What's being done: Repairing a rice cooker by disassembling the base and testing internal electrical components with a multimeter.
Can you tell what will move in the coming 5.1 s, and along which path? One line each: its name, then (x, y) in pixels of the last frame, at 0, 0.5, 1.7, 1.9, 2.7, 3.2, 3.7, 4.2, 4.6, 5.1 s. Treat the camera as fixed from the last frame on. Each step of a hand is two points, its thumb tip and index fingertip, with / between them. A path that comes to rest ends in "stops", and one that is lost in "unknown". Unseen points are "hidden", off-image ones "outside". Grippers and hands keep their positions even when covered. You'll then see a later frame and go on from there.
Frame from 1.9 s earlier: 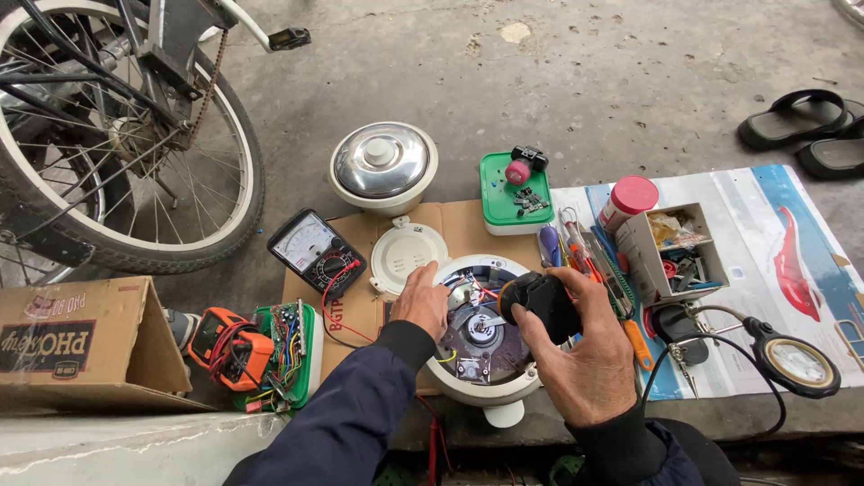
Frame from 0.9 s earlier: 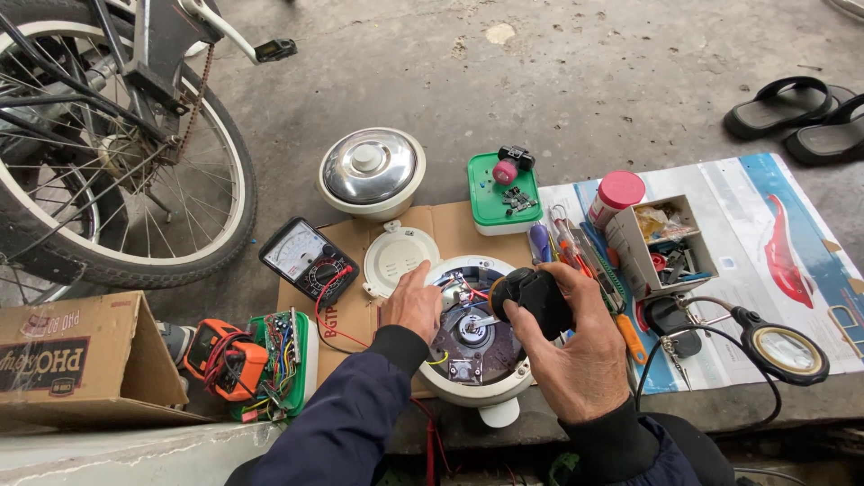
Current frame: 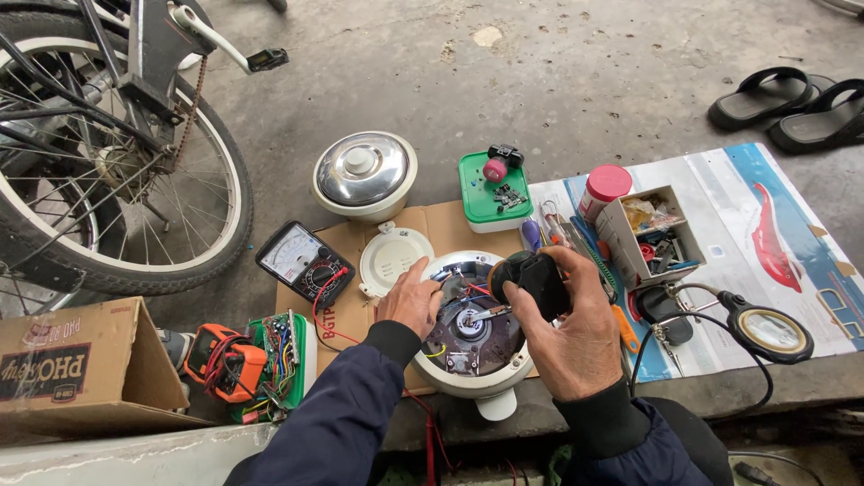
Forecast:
black headlamp with orange rim: (532, 283) (536, 289) (525, 282) (527, 279) (541, 277) (546, 278) (549, 278) (549, 277) stops
left hand: (438, 293)/(432, 301) (430, 307)/(436, 293) (454, 270)/(465, 244) (462, 272)/(468, 250) (458, 272)/(457, 269) (457, 288)/(460, 283) (477, 285)/(470, 290) (490, 293)/(480, 294) (493, 298)/(488, 298) (486, 291)/(493, 297)
right hand: (512, 291)/(544, 255) (513, 297)/(548, 261) (512, 291)/(542, 257) (516, 289)/(547, 257) (528, 285)/(562, 255) (531, 284)/(565, 255) stops

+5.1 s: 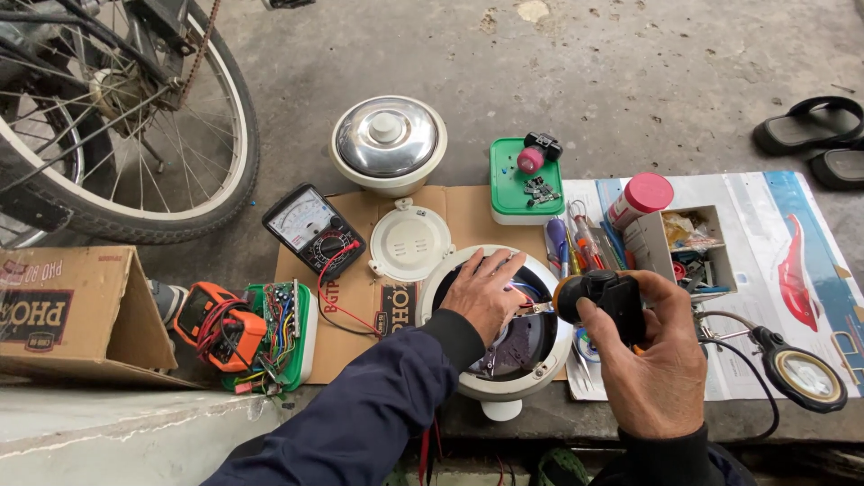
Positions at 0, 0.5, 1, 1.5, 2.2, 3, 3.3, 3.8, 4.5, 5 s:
black headlamp with orange rim: (599, 304) (605, 364) (592, 373) (597, 386) (558, 384) (578, 377) (578, 376) (579, 376) (556, 328) (559, 319)
left hand: (511, 298)/(517, 305) (535, 305)/(528, 312) (526, 299)/(513, 314) (500, 269)/(499, 270) (442, 322)/(442, 306) (449, 293)/(447, 295) (451, 293)/(450, 292) (444, 303)/(454, 304) (449, 317)/(451, 302) (443, 325)/(443, 298)
right hand: (589, 309)/(626, 282) (590, 372)/(624, 329) (574, 384)/(605, 337) (578, 395)/(616, 348) (536, 393)/(572, 347) (554, 388)/(591, 340) (554, 385)/(591, 337) (556, 386)/(595, 339) (540, 337)/(575, 296) (545, 327)/(581, 290)

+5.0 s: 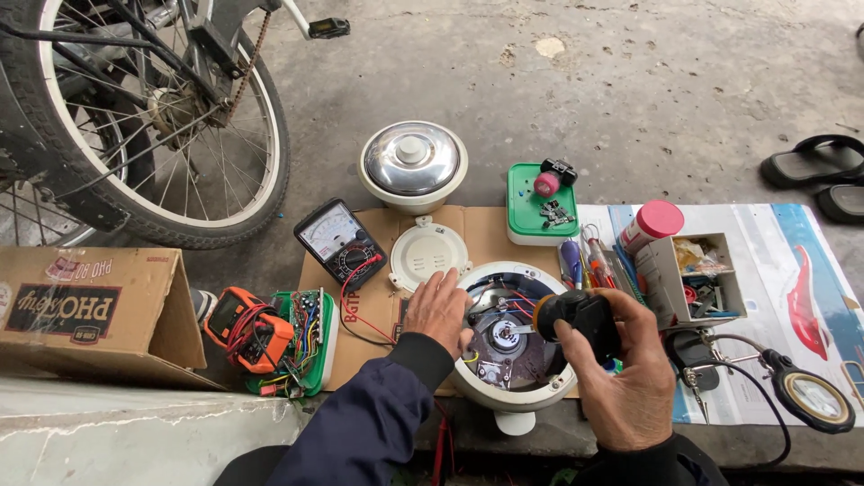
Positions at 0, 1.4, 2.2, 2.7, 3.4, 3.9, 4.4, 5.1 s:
black headlamp with orange rim: (578, 323) (617, 327) (592, 341) (600, 356) (596, 362) (560, 372) (573, 370) (580, 351)
left hand: (461, 334)/(462, 308) (486, 318)/(480, 297) (488, 313)/(489, 325) (506, 316)/(502, 328) (521, 313)/(515, 324) (519, 310)/(517, 321) (518, 309)/(513, 324) (502, 307)/(486, 310)
right hand: (565, 330)/(598, 297) (606, 330)/(645, 304) (580, 344)/(616, 315) (581, 357)/(617, 323) (579, 360)/(610, 326) (549, 374)/(567, 328) (562, 369)/(586, 324) (573, 354)/(604, 315)

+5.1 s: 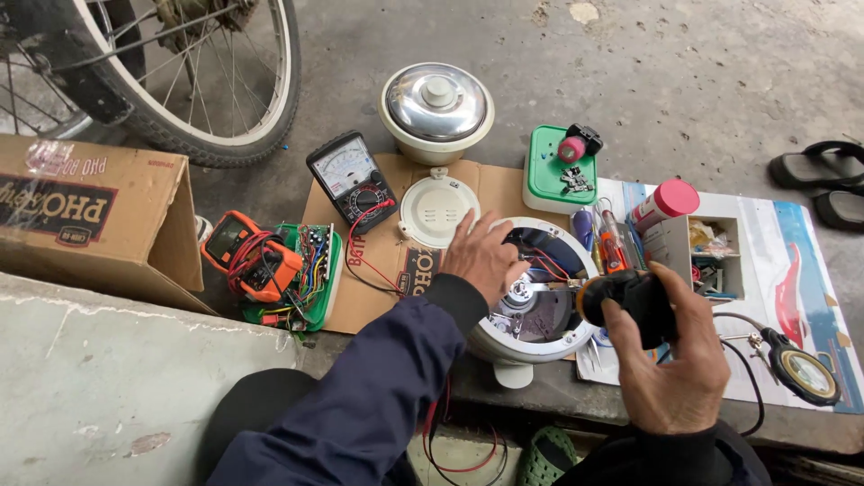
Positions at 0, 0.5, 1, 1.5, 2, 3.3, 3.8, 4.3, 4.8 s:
black headlamp with orange rim: (626, 304) (634, 304) (613, 298) (613, 291) (612, 300) (752, 367) (726, 356) (732, 357) (671, 348)
left hand: (524, 264)/(506, 265) (470, 288)/(475, 271) (471, 278)/(472, 269) (475, 278)/(476, 267) (475, 275)/(481, 266) (487, 276)/(483, 271) (490, 276)/(484, 270) (479, 271)/(485, 267) (487, 255)/(488, 193)
right hand: (617, 307)/(659, 269) (614, 307)/(660, 268) (594, 302)/(630, 267) (595, 296)/(631, 264) (595, 305)/(635, 271) (761, 383)/(786, 365) (727, 365)/(761, 349) (728, 369)/(781, 349) (644, 357)/(708, 329)

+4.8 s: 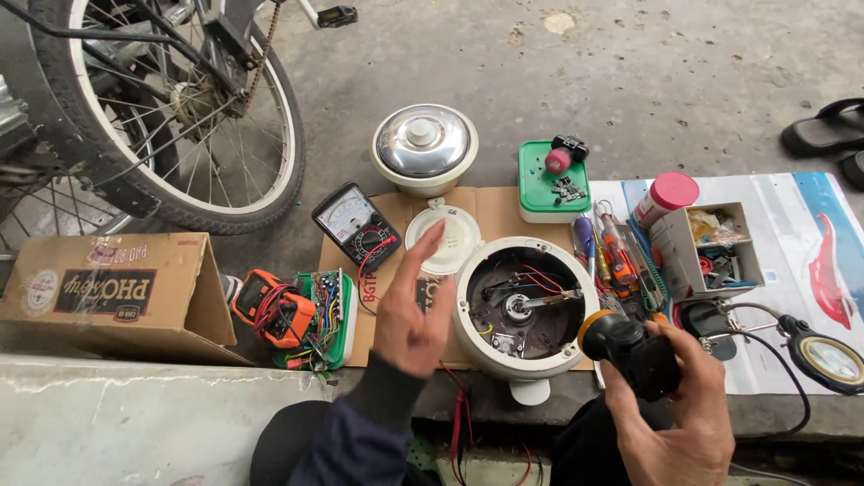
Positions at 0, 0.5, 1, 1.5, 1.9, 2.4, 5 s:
black headlamp with orange rim: (629, 351) (443, 411) (327, 350) (398, 358) (440, 353) (494, 353) hidden
left hand: (447, 283)/(441, 227) (414, 409)/(428, 383) (316, 356)/(317, 318) (409, 359)/(393, 332) (449, 354)/(438, 327) (519, 369)/(488, 318) unknown
right hand: (606, 363)/(660, 328) (446, 452)/(444, 418) (560, 422)/(554, 431) outside/(622, 447) outside/(644, 458) outside/(637, 444) (600, 336)/(608, 321)

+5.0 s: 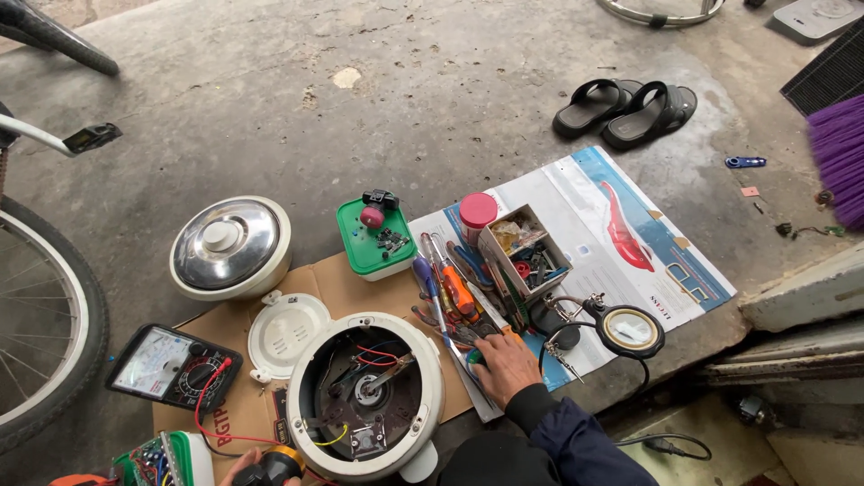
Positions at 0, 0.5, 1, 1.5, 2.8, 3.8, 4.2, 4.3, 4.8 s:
black headlamp with orange rim: hidden hidden hidden (234, 428) (210, 485) outside outside outside outside
screwdriver with orange and black handle: hidden hidden hidden hidden (373, 457) (360, 448) (364, 441) stops
right hand: (473, 366)/(476, 346) (459, 330)/(461, 312) (460, 319)/(454, 283) (456, 318)/(453, 282) (383, 477)/(383, 452) (353, 460)/(369, 448) (362, 456)/(374, 432) stops

